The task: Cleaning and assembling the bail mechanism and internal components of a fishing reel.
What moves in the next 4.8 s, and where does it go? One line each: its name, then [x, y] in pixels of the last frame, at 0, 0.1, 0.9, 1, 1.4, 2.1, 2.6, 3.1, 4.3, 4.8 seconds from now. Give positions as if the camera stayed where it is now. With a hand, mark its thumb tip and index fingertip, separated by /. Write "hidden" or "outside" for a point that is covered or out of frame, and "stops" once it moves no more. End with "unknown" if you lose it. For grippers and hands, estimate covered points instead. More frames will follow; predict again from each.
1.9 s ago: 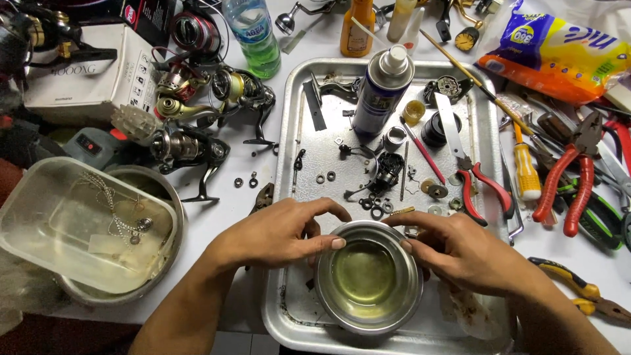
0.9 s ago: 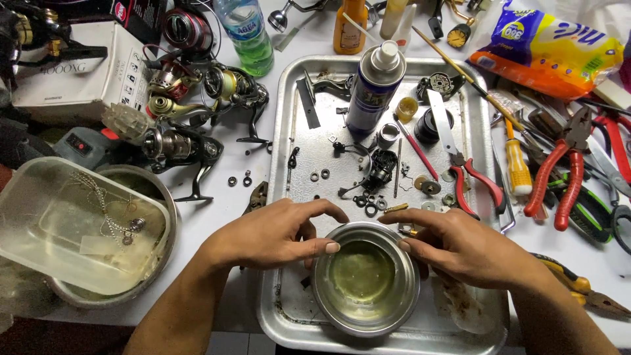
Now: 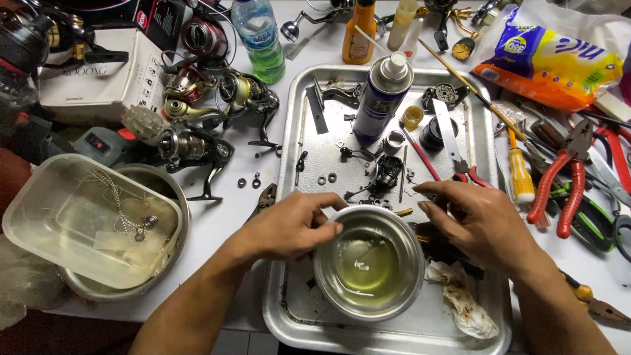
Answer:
small steel bowl: [369, 262] [356, 241] [320, 209] [319, 222] [316, 245] stops
left hand: [342, 230]/[351, 219] [326, 213]/[334, 201] [282, 186]/[287, 183] [286, 198]/[289, 197] [291, 218]/[295, 204] [288, 216]/[286, 205] [293, 217]/[288, 207] [297, 219]/[285, 204] [303, 213]/[291, 191] [302, 213]/[291, 190]
right hand: [422, 211]/[417, 191] [424, 209]/[419, 189] [394, 256]/[393, 244] [396, 252]/[396, 243] [375, 279]/[378, 274] [388, 271]/[392, 264] [363, 245]/[351, 231] [329, 244]/[315, 232] [369, 279]/[376, 273] [380, 275]/[381, 267]

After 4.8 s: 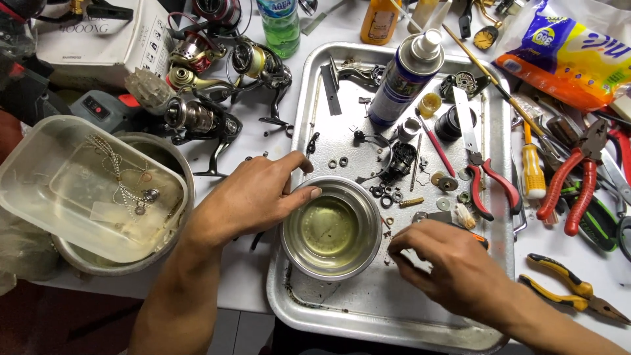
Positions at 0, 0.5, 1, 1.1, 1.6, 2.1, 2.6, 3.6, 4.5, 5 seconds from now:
small steel bowl: [330, 228] [329, 228] [329, 226] [329, 222] [323, 196] [330, 200] [326, 188] [335, 201] [321, 184] [326, 190]
left hand: [316, 194]/[304, 170] [316, 196]/[305, 171] [302, 192]/[302, 184] [300, 189]/[304, 180] [289, 171]/[298, 159] [301, 173]/[303, 165] [291, 163]/[294, 156] [305, 173]/[308, 164] [287, 159]/[289, 148] [292, 162]/[295, 154]
right hand: [392, 262]/[395, 253] [348, 225]/[343, 214] [398, 249]/[392, 235] [393, 243]/[385, 237] [398, 237]/[396, 229] [353, 195]/[357, 180] [388, 232]/[378, 222] [376, 211]/[370, 189] [374, 223]/[372, 212] [412, 206]/[414, 198]

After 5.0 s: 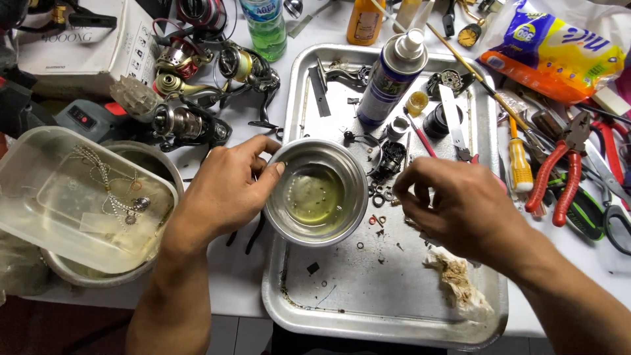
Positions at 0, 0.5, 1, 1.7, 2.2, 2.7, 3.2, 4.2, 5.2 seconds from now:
small steel bowl: [315, 192] [326, 205] [331, 213] [316, 194] [315, 193] [316, 195] [315, 196] [313, 194] [318, 206]
black and orange screwdriver: hidden hidden hidden [446, 227] [450, 234] [449, 240] [479, 240] [450, 291] [466, 267]
flat dark ring wrench: hidden hidden hidden [420, 220] [420, 220] [420, 229] [420, 246] [420, 284] [420, 284]
left hand: [281, 166]/[284, 158] [294, 177]/[296, 169] [302, 182]/[305, 170] [281, 168]/[284, 154] [281, 169]/[280, 152] [282, 170]/[281, 155] [282, 171]/[281, 159] [279, 170]/[277, 154] [290, 179]/[292, 172]
right hand: [401, 205]/[402, 197] [372, 186]/[370, 172] [359, 189]/[357, 174] [429, 238]/[438, 210] [442, 253]/[445, 235] [423, 251]/[428, 226] [446, 239]/[451, 225] [402, 256]/[414, 251] [408, 240]/[405, 247]

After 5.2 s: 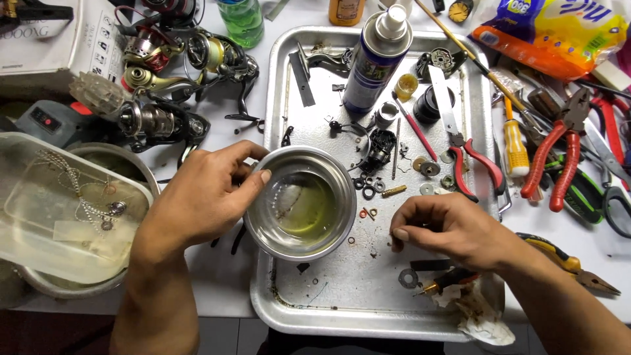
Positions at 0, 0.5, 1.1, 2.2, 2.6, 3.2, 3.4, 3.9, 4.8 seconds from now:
small steel bowl: [300, 203] [307, 218] stops
tiny brass reel part: hidden hidden hidden hidden hidden hidden [377, 269] [384, 258] [385, 258]
left hand: [267, 176]/[271, 168] [279, 191]/[282, 171] [288, 193]/[272, 180] [288, 195]/[267, 183] [287, 194]/[271, 179] [287, 194]/[267, 178] [287, 193]/[270, 174] [280, 168]/[271, 158] [389, 268]/[385, 256]
right hand: [396, 234]/[393, 241] [401, 213]/[402, 217] [391, 257]/[387, 245] [351, 290]/[365, 291] [371, 268]/[372, 261] [375, 276]/[371, 271] [381, 268]/[375, 258] [391, 259]/[392, 248] [390, 256]/[405, 244]

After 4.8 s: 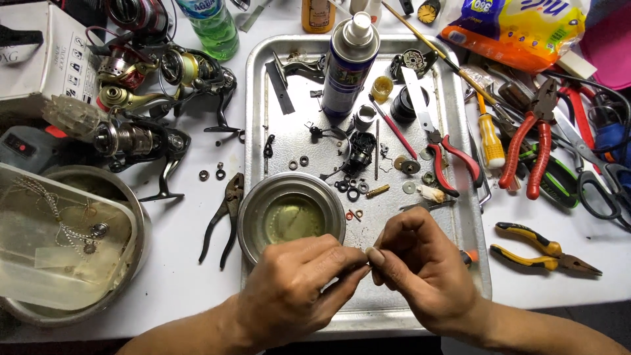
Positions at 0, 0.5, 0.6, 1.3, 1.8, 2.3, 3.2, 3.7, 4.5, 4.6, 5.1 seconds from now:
left hand: [372, 268]/[366, 256] [370, 272]/[368, 268] [369, 270]/[368, 269] [369, 269]/[366, 262] [365, 270]/[369, 262] [365, 270]/[362, 270] [367, 268]/[363, 273] [366, 267]/[365, 272] [367, 267]/[364, 270] [367, 265]/[366, 268] [357, 255]/[357, 258]
right hand: [374, 255]/[388, 243] [386, 263]/[378, 251] [388, 271]/[380, 257] [378, 270]/[374, 265] [381, 263]/[376, 267] [374, 272]/[374, 268] [382, 271]/[376, 263] [383, 271]/[374, 266] [382, 267]/[374, 256] [382, 264]/[377, 253] [430, 93]/[450, 80]

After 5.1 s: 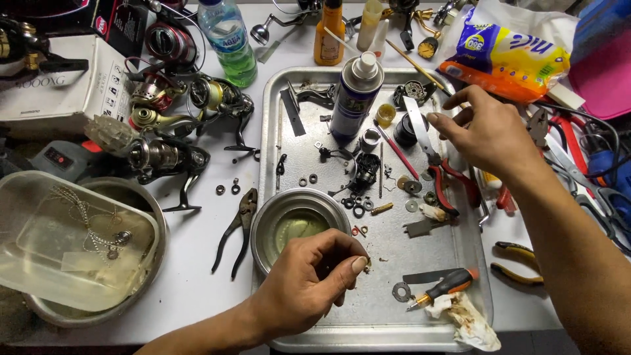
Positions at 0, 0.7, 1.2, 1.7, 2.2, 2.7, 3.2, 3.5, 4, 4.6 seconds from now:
long utility knife blade: [418, 125] [421, 129] [449, 127] [435, 230] [431, 276] [442, 292] [458, 264] [444, 257] [441, 250] [444, 248]
tiny brass reel part: [367, 266] [365, 268] [367, 264] [373, 233] [373, 254] [360, 237] [373, 243] [377, 254] [382, 254] [382, 245]
left hand: [363, 263]/[363, 266] [360, 264]/[363, 260] [361, 266]/[362, 263] [364, 232]/[367, 226] [364, 247]/[369, 248] [350, 237]/[357, 240] [365, 251]/[366, 242] [372, 254]/[376, 249] [375, 258]/[380, 250] [379, 248]/[381, 245]
right hand: [429, 120]/[447, 109] [425, 131]/[433, 112] [458, 147]/[452, 109] [437, 228]/[416, 204] [418, 253]/[406, 237] [411, 300]/[394, 263] [437, 255]/[420, 278] [428, 253]/[415, 278] [423, 246]/[417, 274] [428, 243]/[406, 268]

